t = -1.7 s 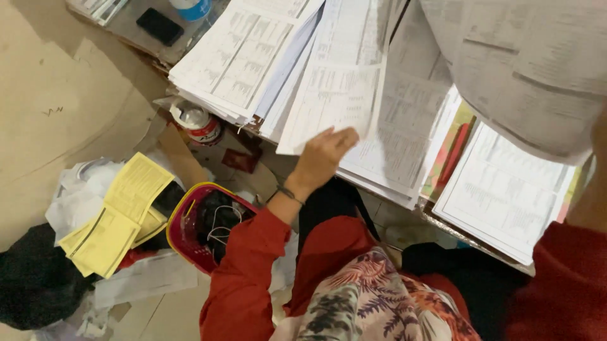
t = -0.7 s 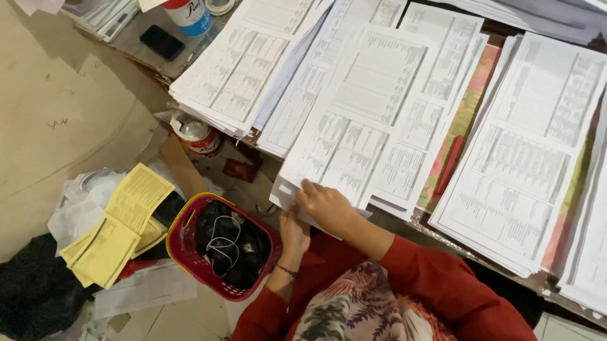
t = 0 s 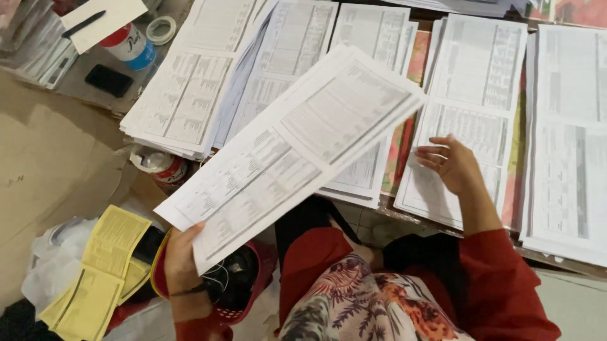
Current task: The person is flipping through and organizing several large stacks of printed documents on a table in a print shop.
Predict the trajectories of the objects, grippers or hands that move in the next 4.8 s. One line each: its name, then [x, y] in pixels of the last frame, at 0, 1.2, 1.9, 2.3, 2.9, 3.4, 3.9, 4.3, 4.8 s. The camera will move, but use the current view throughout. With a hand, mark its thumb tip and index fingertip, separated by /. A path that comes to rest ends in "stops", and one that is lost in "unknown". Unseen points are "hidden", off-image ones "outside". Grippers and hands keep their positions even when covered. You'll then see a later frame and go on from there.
set of long printed sheets: [296, 152] [396, 155] [380, 173] [380, 174] [194, 75] [210, 61] [212, 68] stops
left hand: [203, 223]/[195, 203] [265, 122]/[258, 106] [277, 149]/[261, 141] [267, 155]/[263, 144] [148, 133]/[145, 122] [157, 131]/[158, 122] [222, 151]/[220, 125] [489, 203]/[504, 186] [520, 239]/[541, 222]
right hand: [450, 134]/[430, 140] [528, 179]/[531, 174] [491, 187]/[479, 165] [501, 177]/[493, 183] [470, 192]/[468, 189] [470, 190]/[467, 188] outside outside outside

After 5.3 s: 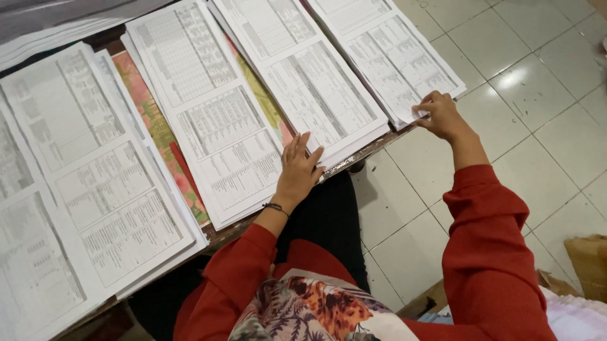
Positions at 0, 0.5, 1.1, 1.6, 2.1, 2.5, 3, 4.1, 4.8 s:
set of long printed sheets: [375, 28] [372, 32] [372, 44] [319, 72] [245, 87] [221, 112] [118, 118] hidden [78, 223]
left hand: [323, 167]/[322, 149] [321, 166]/[320, 153] [316, 163]/[318, 156] [289, 162]/[280, 142] [239, 219]/[237, 222] [239, 203]/[237, 201] [150, 283]/[131, 274] [120, 280]/[121, 268] [121, 332]/[116, 322]
right hand: [416, 123]/[413, 111] [418, 127]/[416, 101] [434, 72]/[430, 76] [349, 127]/[346, 117] [259, 170]/[251, 172] [266, 200]/[256, 189] [137, 168]/[124, 181] unknown

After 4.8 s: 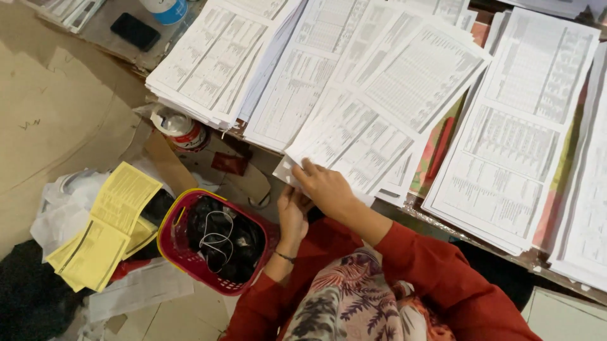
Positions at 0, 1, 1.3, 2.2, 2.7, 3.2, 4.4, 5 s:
set of long printed sheets: [389, 109] [392, 172] [444, 126] [400, 159] [403, 152] [341, 66] hidden hidden
left hand: [298, 185]/[297, 176] [247, 156]/[253, 149] [246, 102]/[223, 115] [299, 122]/[294, 112] [296, 126]/[299, 115] [223, 114]/[227, 104] [332, 81]/[335, 55] [541, 213]/[554, 209]
right hand: [306, 178]/[292, 165] [552, 162]/[544, 152] outside [518, 190]/[511, 196] unknown

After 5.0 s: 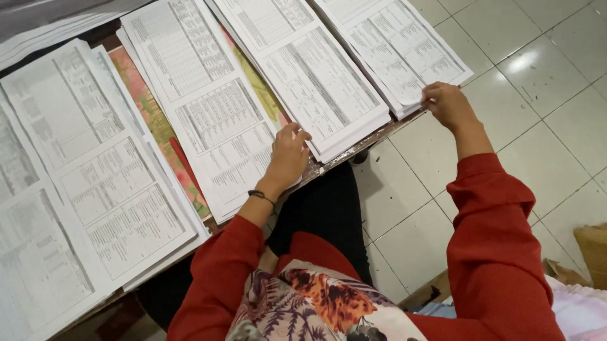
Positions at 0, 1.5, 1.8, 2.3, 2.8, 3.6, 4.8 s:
set of long printed sheets: [379, 19] [373, 25] [370, 20] [352, 17] [303, 59] [243, 90] [120, 145]
left hand: [306, 149]/[308, 139] [299, 154]/[301, 148] [299, 154]/[299, 137] [321, 162]/[317, 138] [273, 159]/[265, 142] [239, 193]/[237, 188] [113, 292]/[86, 280]
right hand: [422, 103]/[420, 102] [413, 104]/[410, 103] [411, 101]/[412, 99] [382, 57]/[371, 46] [354, 92]/[346, 74] [257, 192]/[249, 180] [158, 168]/[162, 161]

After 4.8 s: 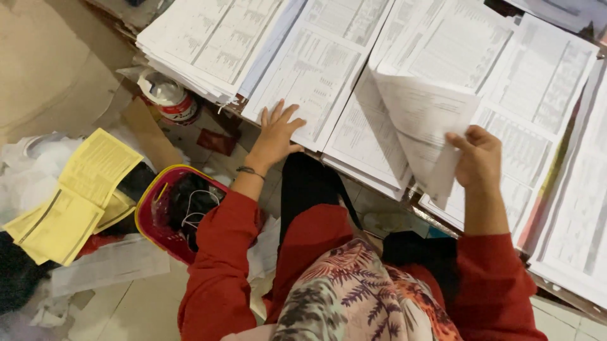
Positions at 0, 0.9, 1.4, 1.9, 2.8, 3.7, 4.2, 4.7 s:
set of long printed sheets: [436, 90] [475, 50] [507, 56] [406, 96] [349, 138] [430, 119] [395, 160] [394, 163]
left hand: [302, 151]/[304, 127] [319, 171]/[330, 128] [332, 168]/[349, 161] [289, 167]/[276, 165] [226, 161]/[231, 145] [303, 88]/[300, 75] [293, 105]/[278, 93] [285, 119]/[294, 103]
right hand: [446, 135]/[454, 134] [511, 53]/[510, 63] [578, 59]/[574, 61] [345, 153]/[335, 150] [548, 150]/[521, 147] [526, 203]/[531, 194] [512, 197]/[519, 197] [503, 198]/[511, 212]

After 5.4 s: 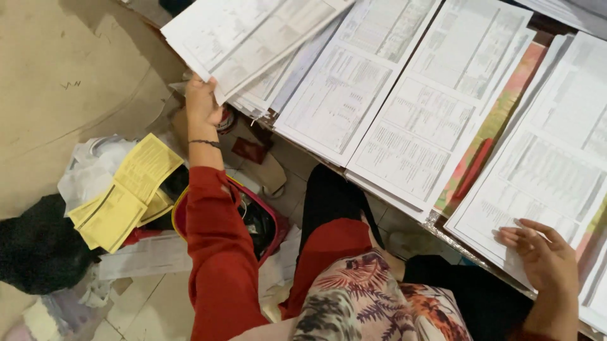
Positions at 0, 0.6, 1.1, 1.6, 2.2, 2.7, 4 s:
set of long printed sheets: [270, 19] [286, 6] hidden hidden hidden hidden [305, 2]
set of long printed sheets: hidden hidden outside outside outside outside [602, 151]
left hand: [216, 76]/[216, 66] [216, 69]/[215, 55] [329, 93]/[335, 77] [467, 162]/[487, 158] [479, 171]/[488, 164] [568, 295]/outside [496, 204]/[502, 196]
right hand: [524, 233]/[518, 225] [535, 228]/[533, 224] outside outside outside outside [526, 218]/[524, 214]

